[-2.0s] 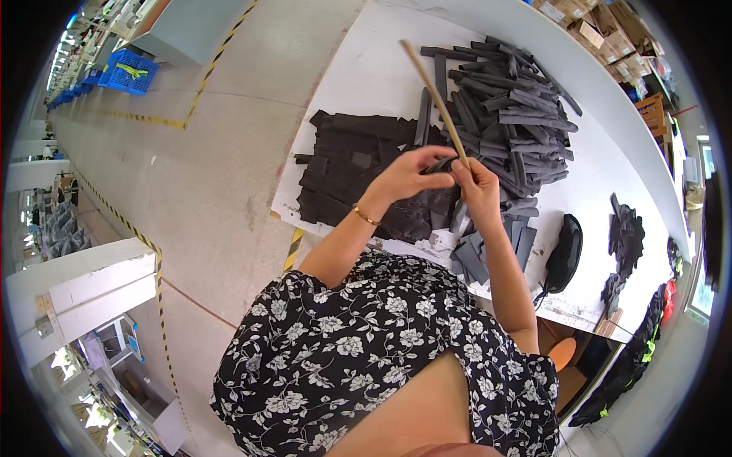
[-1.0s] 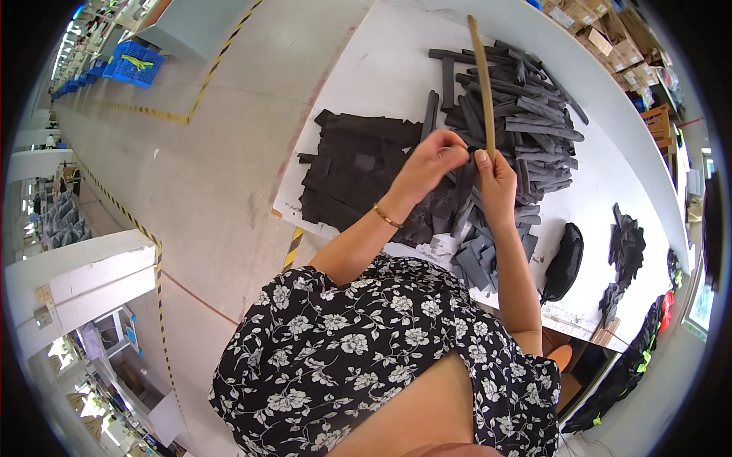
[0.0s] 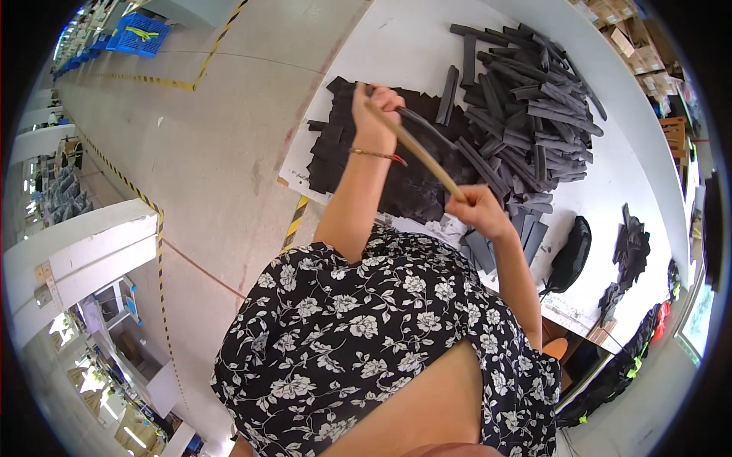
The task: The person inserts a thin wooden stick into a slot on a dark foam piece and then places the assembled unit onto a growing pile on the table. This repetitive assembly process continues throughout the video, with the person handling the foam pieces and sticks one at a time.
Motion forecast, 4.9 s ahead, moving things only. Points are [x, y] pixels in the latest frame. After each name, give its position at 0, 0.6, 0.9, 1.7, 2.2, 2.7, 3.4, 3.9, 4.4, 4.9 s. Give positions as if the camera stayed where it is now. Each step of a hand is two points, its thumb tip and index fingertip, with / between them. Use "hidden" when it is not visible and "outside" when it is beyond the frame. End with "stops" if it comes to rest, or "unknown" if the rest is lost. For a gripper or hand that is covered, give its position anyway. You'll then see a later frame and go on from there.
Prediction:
thin wooden stick: [416, 149] [558, 75] [528, 114] [479, 202] [424, 158] [431, 161] [426, 173] [441, 227] [444, 231] [429, 131]
dark gray fabric sleeve: [429, 129] [516, 93] hidden hidden hidden hidden hidden hidden hidden hidden
dark gray fabric sleeve: hidden hidden hidden [411, 174] [423, 158] [429, 151] [413, 139] [389, 129] [409, 130] [434, 166]
left hand: [364, 80]/[371, 87] [349, 82]/[350, 91] [419, 200]/[418, 193] [425, 172]/[425, 170] [404, 135]/[405, 129] [421, 122]/[430, 122] [410, 103]/[419, 110] [327, 83]/[345, 82] [384, 82]/[395, 86] [395, 92]/[392, 107]
right hand: [447, 206]/[454, 215] [543, 118]/[538, 118] [545, 168]/[542, 159] [518, 225]/[515, 222] [457, 193]/[448, 189] [449, 202]/[444, 197] [446, 218]/[446, 220] [474, 277]/[473, 279] [482, 288]/[483, 288] [446, 206]/[450, 202]

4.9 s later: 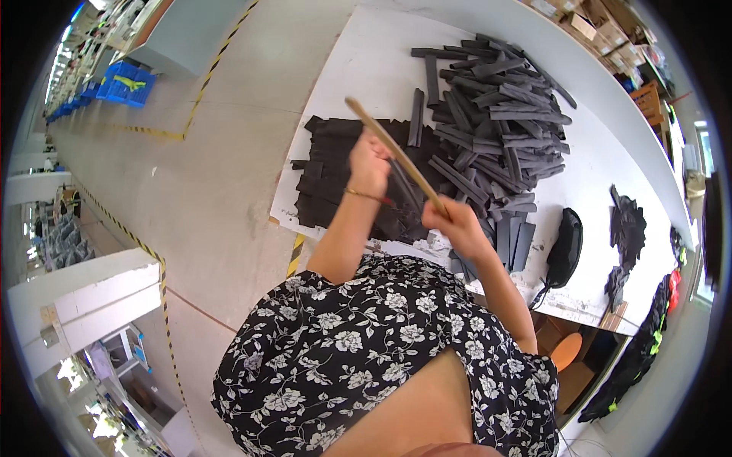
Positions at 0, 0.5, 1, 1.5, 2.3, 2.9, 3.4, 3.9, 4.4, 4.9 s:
thin wooden stick: [399, 155] [492, 116] [468, 119] [529, 67] [604, 105] [455, 189] [405, 182] [402, 169] [427, 220] [422, 198]
dark gray fabric sleeve: [405, 186] [448, 192] [445, 188] [481, 151] [560, 109] [557, 127] stops
dark gray fabric sleeve: hidden hidden hidden hidden hidden [376, 176] [409, 185] [407, 175] [393, 174] [402, 158]
left hand: [368, 124]/[367, 138] [451, 177]/[451, 171] [440, 148]/[447, 159] [455, 205]/[451, 221] [391, 208]/[393, 201] [385, 175]/[386, 172] [425, 175]/[415, 151] [389, 154]/[399, 155] [377, 133]/[388, 143] [394, 128]/[404, 136]
right hand: [424, 222]/[428, 218] [471, 173]/[472, 178] [454, 185]/[460, 188] [510, 122]/[512, 132] [579, 124]/[600, 134] [513, 217]/[506, 206] [449, 209]/[441, 198] [431, 216]/[429, 204] [454, 257]/[449, 253] [446, 242]/[444, 239]

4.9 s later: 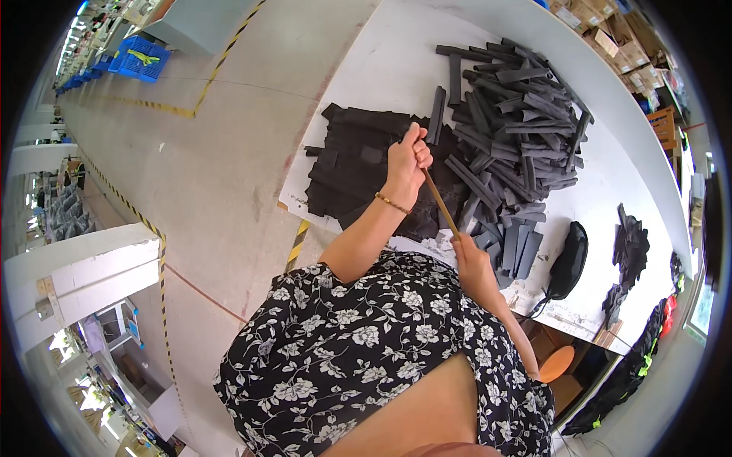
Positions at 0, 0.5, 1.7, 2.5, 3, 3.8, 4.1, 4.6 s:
thin wooden stick: [437, 197] [448, 225] [585, 123] [481, 109] [447, 86] [459, 192] [420, 191] [402, 156]
dark gray fabric sleeve: [419, 154] [401, 152] [499, 173] [462, 174] [455, 141] hidden hidden hidden
dark gray fabric sleeve: hidden hidden hidden hidden hidden [381, 186] [422, 192] [407, 167]
left hand: [414, 123]/[422, 132] [363, 97]/[377, 102] [453, 228]/[444, 235] [455, 136]/[460, 146] [415, 114]/[421, 118] [389, 195]/[386, 188] [438, 199]/[440, 185] [396, 151]/[410, 146]
right hand: [457, 243]/[455, 239] [483, 279]/[474, 287] [537, 164]/[536, 168] [482, 178]/[479, 185] [458, 150]/[457, 150] [517, 210]/[510, 201] [462, 206]/[457, 202] [439, 201]/[430, 211]

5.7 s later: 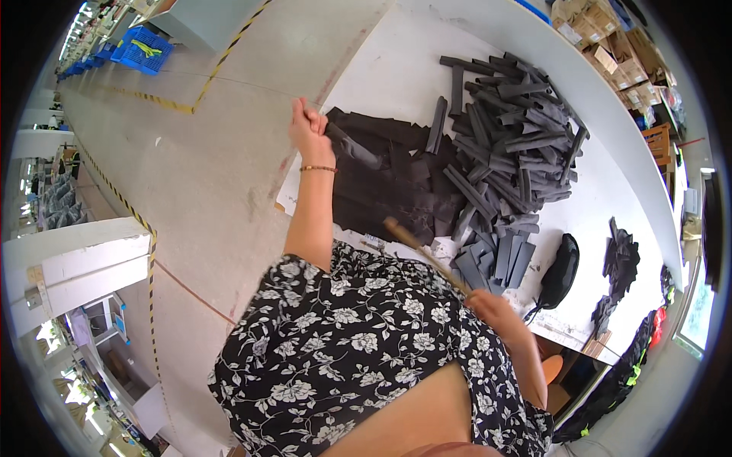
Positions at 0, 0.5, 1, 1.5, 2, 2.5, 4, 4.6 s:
thin wooden stick: [429, 258] [473, 115] [599, 124] [501, 96] [477, 101] [594, 97] [422, 184] [472, 143]
dark gray fabric sleeve: [349, 143] [449, 180] [525, 156] [456, 198] [452, 199] [553, 105] [491, 59] [491, 59]
left hand: [296, 100]/[308, 99] [422, 128]/[427, 130] [452, 245]/[446, 253] [467, 151]/[471, 158] [463, 160]/[465, 177] [414, 198]/[411, 189] [409, 148]/[420, 152] [374, 104]/[387, 112]
right hand: [476, 294]/[476, 299] [460, 188]/[460, 191] [573, 136]/[561, 141] [486, 168]/[485, 178] [476, 168]/[474, 174] [583, 132]/[574, 129] [436, 218]/[436, 213] [462, 235]/[472, 222]

